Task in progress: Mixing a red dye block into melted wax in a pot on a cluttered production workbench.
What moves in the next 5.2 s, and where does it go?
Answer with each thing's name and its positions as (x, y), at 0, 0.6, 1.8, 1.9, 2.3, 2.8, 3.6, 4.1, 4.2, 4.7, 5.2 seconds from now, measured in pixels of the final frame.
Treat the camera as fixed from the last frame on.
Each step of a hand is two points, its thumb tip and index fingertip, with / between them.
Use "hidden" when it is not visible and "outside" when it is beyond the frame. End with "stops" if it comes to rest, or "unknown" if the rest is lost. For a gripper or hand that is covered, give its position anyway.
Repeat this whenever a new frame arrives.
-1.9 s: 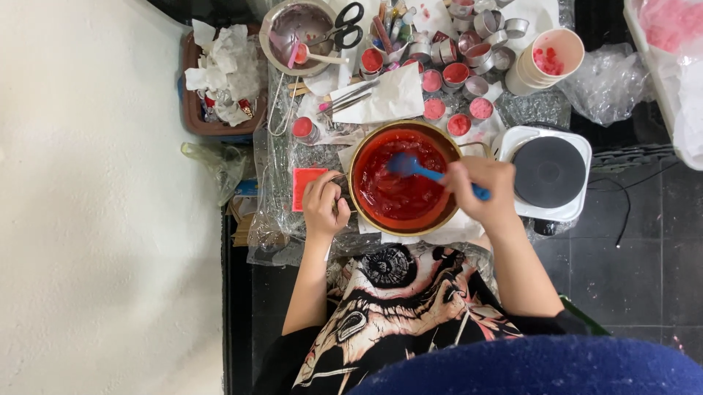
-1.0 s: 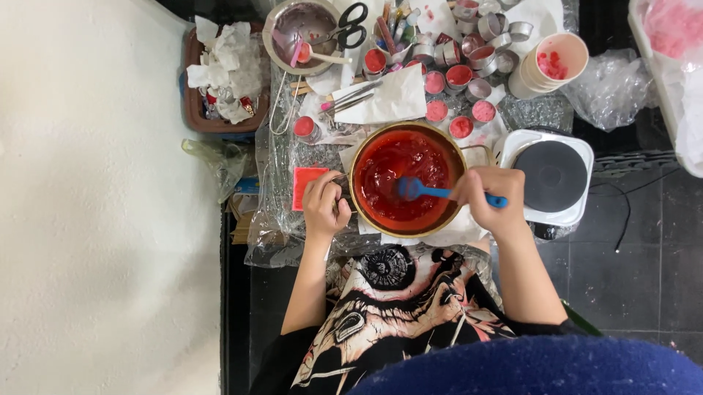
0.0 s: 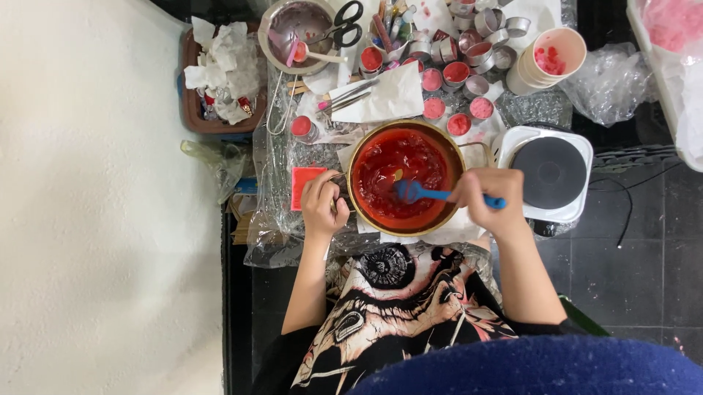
blue silicone spatula: (447, 196) (436, 196) (448, 183) (435, 193) (456, 185) (467, 181) (460, 204) (450, 195) (436, 202) (440, 202) (441, 199)
right hand: (468, 171)/(462, 199) (450, 179)/(444, 196) (471, 160)/(458, 183) (453, 171)/(446, 193) (482, 158)/(471, 188) (496, 155)/(480, 182) (490, 173)/(483, 207) (477, 167)/(469, 199) (456, 180)/(451, 206) (461, 175)/(456, 206) (464, 172)/(456, 202)

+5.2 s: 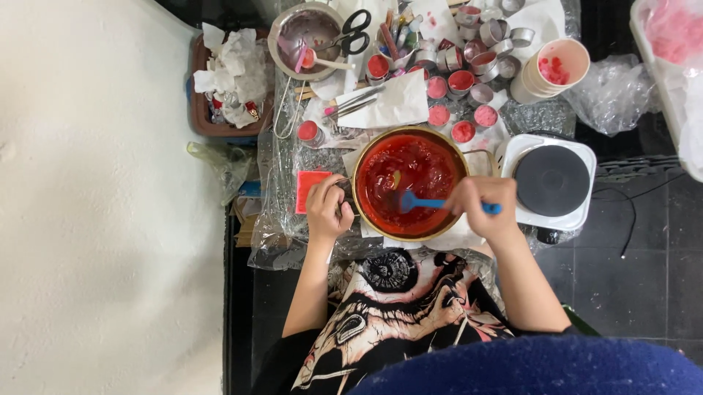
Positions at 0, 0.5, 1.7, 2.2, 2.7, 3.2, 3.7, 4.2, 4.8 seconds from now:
blue silicone spatula: (444, 204) (455, 199) (471, 152) (453, 136) (489, 167) (471, 144) (475, 136) (441, 118) (394, 125)
left hand: (349, 198)/(339, 199) (349, 197)/(339, 198) (343, 183)/(340, 170) (343, 175)/(345, 163) (345, 170)/(346, 159) (361, 181)/(348, 167) (359, 180)/(356, 160) (359, 178)/(356, 154) (355, 168)/(357, 151)
right hand: (467, 179)/(458, 208) (482, 170)/(472, 202) (466, 152)/(482, 145) (449, 138)/(462, 128) (479, 164)/(494, 160) (464, 143)/(479, 138) (467, 136)/(484, 130) (435, 122)/(448, 112) (389, 130)/(397, 123)

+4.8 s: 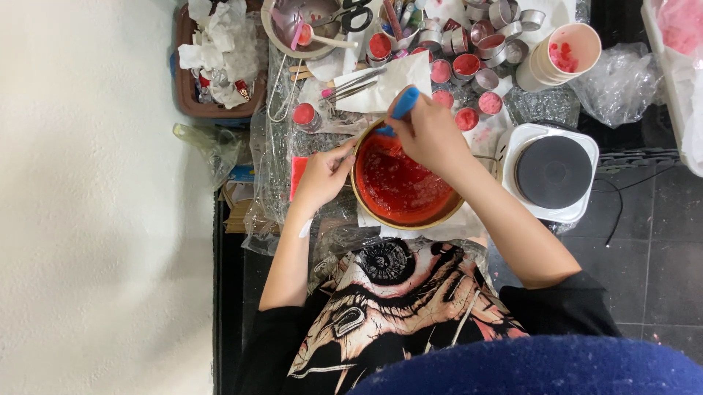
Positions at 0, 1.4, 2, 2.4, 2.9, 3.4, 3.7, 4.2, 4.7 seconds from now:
blue silicone spatula: (397, 114) (378, 169) (388, 170) (400, 176) (411, 181) (418, 174) (412, 189) (429, 193) (455, 164)
right hand: (391, 120)/(399, 112) (381, 180)/(379, 169) (380, 176)/(387, 169) (389, 180)/(401, 175) (401, 188)/(410, 180) (407, 178)/(416, 174) (408, 204)/(413, 192) (432, 201)/(426, 191) (464, 173)/(450, 167)

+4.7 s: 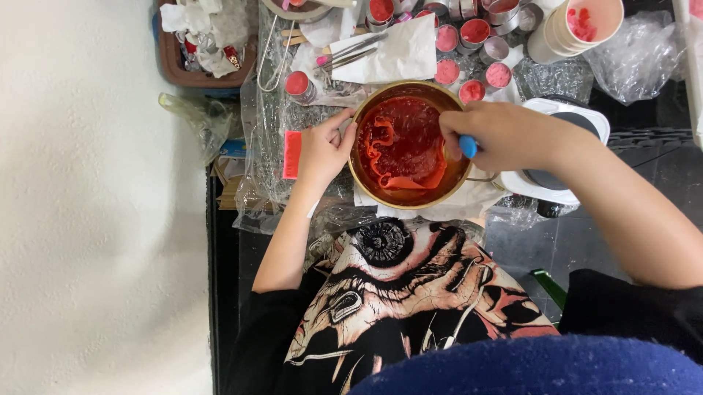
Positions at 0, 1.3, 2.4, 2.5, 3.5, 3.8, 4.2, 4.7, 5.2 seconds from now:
blue silicone spatula: (465, 145) (443, 184) (423, 178) (425, 175) (386, 165) (398, 152) (393, 152) (408, 136) (407, 118)
left hand: (354, 126)/(355, 112) (352, 130)/(350, 114) (335, 154)/(334, 133) (335, 154)/(335, 135) (335, 154)/(339, 143) stops
right hand: (474, 154)/(459, 148) (422, 184)/(444, 188) (397, 181)/(422, 179) (393, 181)/(422, 176) (353, 186)/(391, 168) (365, 161)/(391, 154) (359, 163)/(384, 154) (376, 133)/(401, 133) (376, 116)/(403, 114)

